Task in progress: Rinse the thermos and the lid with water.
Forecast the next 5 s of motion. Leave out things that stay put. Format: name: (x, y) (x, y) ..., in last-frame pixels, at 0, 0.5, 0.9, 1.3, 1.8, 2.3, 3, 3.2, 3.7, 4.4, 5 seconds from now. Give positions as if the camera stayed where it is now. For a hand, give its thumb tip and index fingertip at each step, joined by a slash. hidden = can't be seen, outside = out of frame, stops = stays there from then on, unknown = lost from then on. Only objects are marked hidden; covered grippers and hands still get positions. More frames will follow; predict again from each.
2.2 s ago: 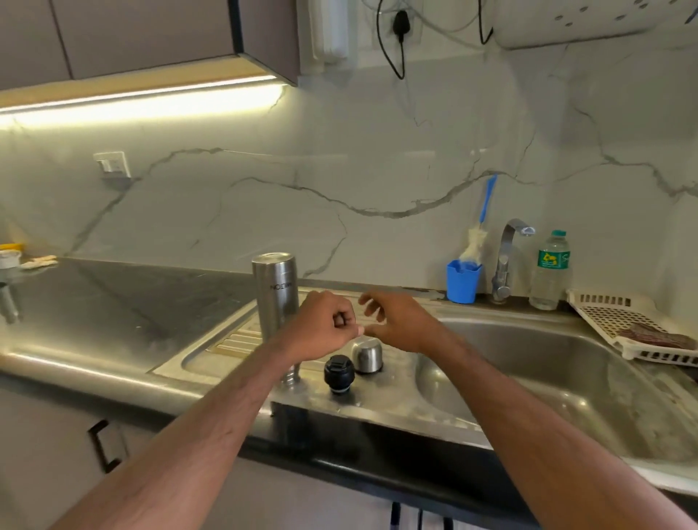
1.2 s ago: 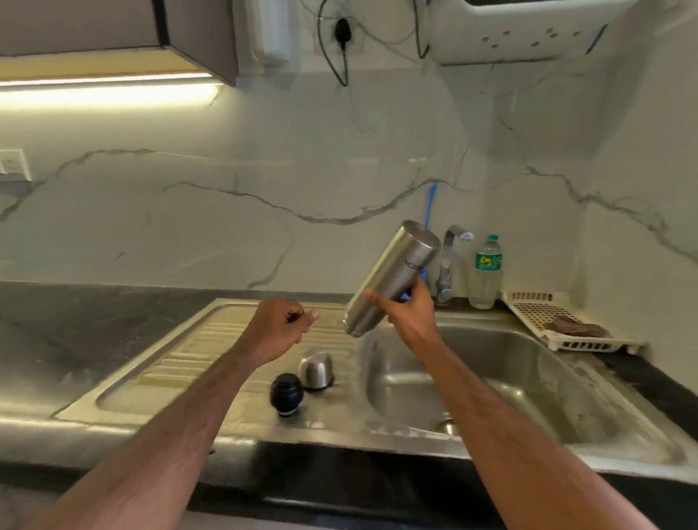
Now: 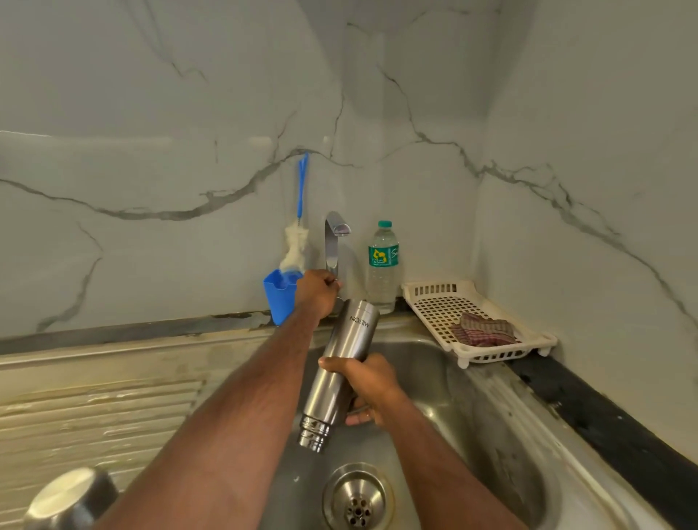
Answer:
stainless steel thermos: (338, 373) (337, 375) (333, 382) (329, 380) (326, 359) (313, 373) (326, 379) (333, 378) (340, 377) (332, 361) (334, 376)
chrome faucet handle: (330, 291) (331, 294) (330, 296) (321, 301) stops
left hand: (338, 281)/(338, 289) (332, 283)/(337, 287) (331, 286)/(331, 289) (352, 359)/(329, 334) (342, 390)/(325, 333) (345, 377)/(328, 331) (356, 362)/(338, 324) (338, 339)/(333, 321) (344, 336)/(320, 312) (334, 336)/(326, 314) (364, 368)/(334, 320)
right hand: (316, 365)/(338, 370) (317, 371)/(341, 372) (313, 379)/(338, 379) (327, 382)/(329, 370) (332, 336)/(350, 314) (332, 328)/(337, 307) (338, 320)/(350, 301) (344, 324)/(329, 335) (352, 317)/(342, 318) (329, 338)/(336, 335) (343, 316)/(353, 310)

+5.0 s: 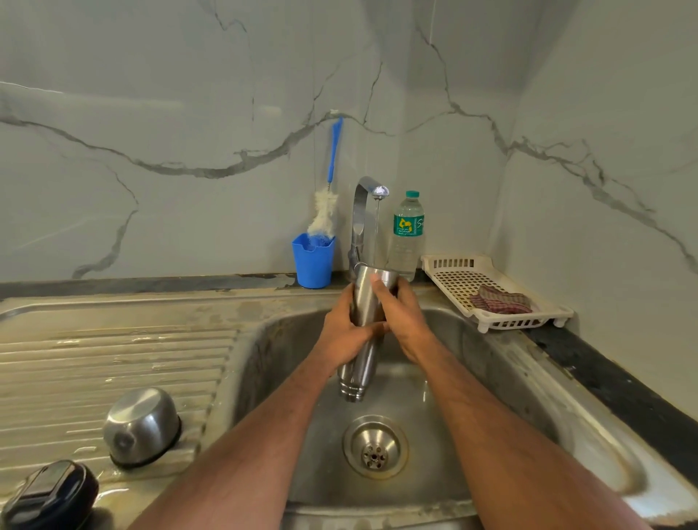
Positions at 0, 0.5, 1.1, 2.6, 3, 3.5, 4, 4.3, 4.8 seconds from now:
stainless steel thermos: (364, 330) (356, 307) (379, 300) (378, 309) (364, 307) (354, 306) (358, 314) (359, 317) (362, 325)
left hand: (391, 326)/(362, 281) (374, 329)/(351, 274) (385, 316)/(372, 269) (389, 298)/(372, 281) (372, 338)/(353, 291) (363, 331)/(347, 289) (351, 293)/(365, 304) (370, 300)/(360, 293) (375, 322)/(365, 300)
right hand: (373, 277)/(380, 274) (366, 287)/(373, 260) (375, 278)/(396, 275) (384, 276)/(397, 268) (362, 291)/(402, 261) (358, 290)/(377, 262) (361, 281)/(363, 282) (371, 278)/(364, 274) (362, 277)/(376, 274)

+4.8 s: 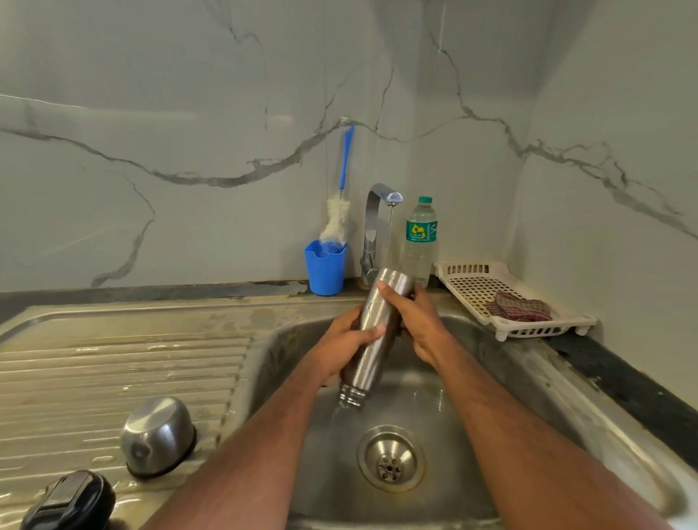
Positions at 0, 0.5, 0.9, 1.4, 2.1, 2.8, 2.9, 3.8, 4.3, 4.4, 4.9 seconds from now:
stainless steel thermos: (375, 333) (387, 313) (402, 297) (418, 288) (383, 310) (370, 312) (368, 310) (375, 309) (365, 303) (369, 303) (354, 291)
left hand: (389, 330)/(379, 308) (396, 329)/(383, 317) (377, 321)/(376, 323) (375, 316)/(385, 308) (383, 320)/(380, 322) (366, 294)/(379, 308) (364, 292)/(378, 303) (373, 348)/(356, 315) (361, 337)/(345, 302) (363, 337)/(347, 301) (330, 290)/(303, 287)
right hand: (376, 285)/(389, 281) (385, 280)/(400, 272) (401, 277)/(429, 267) (404, 278)/(435, 265) (373, 289)/(389, 275) (375, 284)/(378, 259) (371, 292)/(374, 262) (378, 285)/(410, 261) (383, 290)/(390, 258) (390, 282)/(406, 253) (395, 277)/(400, 276)

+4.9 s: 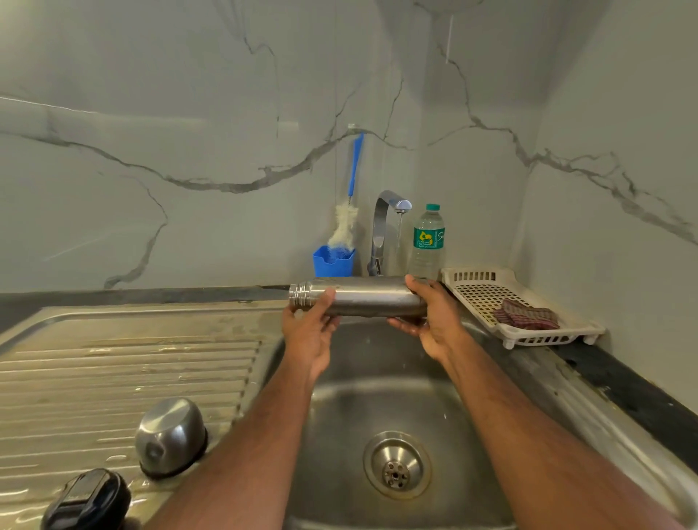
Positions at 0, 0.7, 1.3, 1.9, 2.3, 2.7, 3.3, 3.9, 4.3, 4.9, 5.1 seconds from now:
stainless steel thermos: (362, 296) (396, 355) (380, 354) (366, 358) (378, 362) (370, 360) (377, 353) (382, 368) (384, 360) (392, 352) (392, 356)
left hand: (339, 296)/(311, 292) (381, 295)/(361, 289) (406, 351)/(385, 323) (384, 332)/(376, 340) (409, 346)/(391, 332) (388, 335)/(382, 340) (383, 341)/(378, 346) (399, 349)/(380, 342) (394, 363)/(378, 332) (364, 355)/(365, 351) (361, 354)/(363, 351)
right hand: (403, 283)/(408, 282) (373, 299)/(371, 316) (383, 290)/(385, 304) (383, 291)/(383, 302) (395, 292)/(394, 308) (387, 288)/(384, 302) (392, 290)/(388, 306) (391, 300)/(393, 321) (367, 335)/(392, 312) stops

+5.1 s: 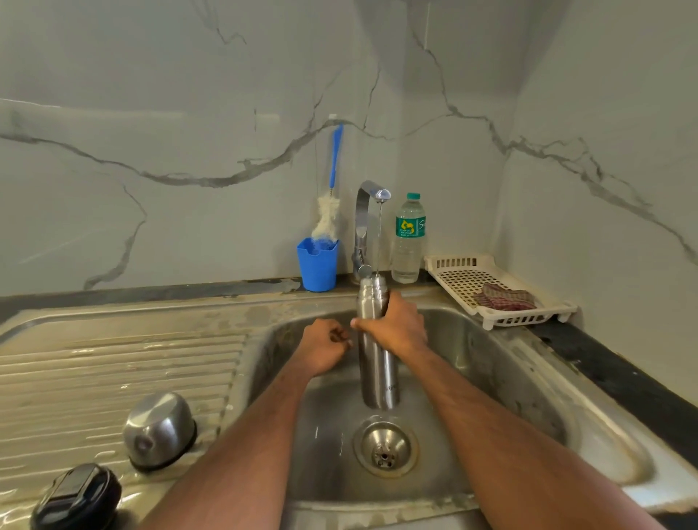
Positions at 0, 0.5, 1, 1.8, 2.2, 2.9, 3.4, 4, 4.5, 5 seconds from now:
stainless steel thermos: (377, 343) (374, 355) (367, 352) (367, 353) (371, 359) (380, 354) (373, 336) (374, 353) (352, 308) (314, 313)
left hand: (348, 342)/(350, 340) (355, 351)/(356, 344) (383, 359)/(366, 320) (376, 365)/(364, 325) (346, 340)/(354, 323) (335, 343)/(347, 338) (339, 348)/(349, 345) (347, 344)/(351, 349) (328, 292)/(365, 328) (345, 303)/(296, 305)
right hand: (350, 323)/(377, 296) (345, 335)/(372, 307) (350, 327)/(376, 293) (351, 332)/(372, 296) (352, 328)/(378, 298) (353, 325)/(379, 298) (352, 320)/(379, 295) (350, 331)/(375, 307) (345, 330)/(367, 278) (391, 357)/(377, 334)

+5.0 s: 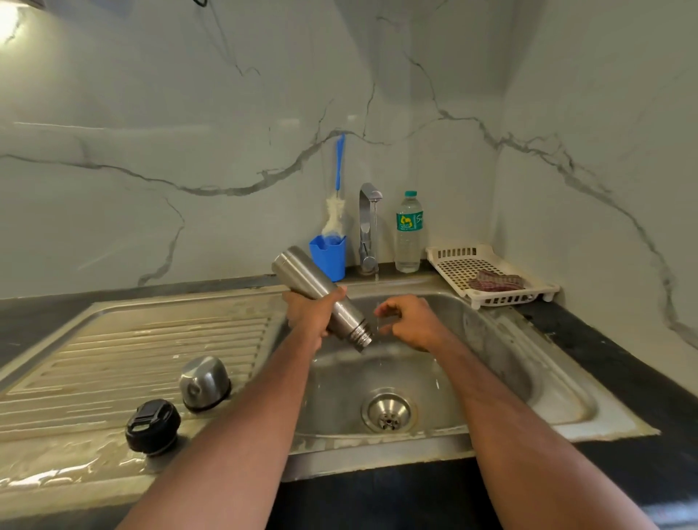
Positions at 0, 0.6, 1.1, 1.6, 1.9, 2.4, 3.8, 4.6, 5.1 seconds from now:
stainless steel thermos: (321, 296) (295, 251) (176, 255) (168, 263) stops
black thermos lid: (153, 427) (153, 427) (153, 427) (153, 427) (153, 427) (153, 427) (375, 308) (378, 295) (381, 295)
left hand: (347, 287)/(307, 291) (325, 263)/(283, 238) (205, 273)/(163, 246) (192, 279)/(156, 254) (194, 282)/(164, 266) (178, 298)/(151, 292) (346, 313)/(350, 296) (369, 292)/(373, 296) (381, 292)/(381, 288)
right hand: (388, 333)/(376, 314) (365, 313)/(354, 316) (283, 319)/(275, 315) (252, 312)/(246, 309) (245, 309)/(242, 309) (235, 297)/(229, 296) (368, 302)/(370, 297) (377, 285)/(368, 279) (389, 274)/(380, 293)

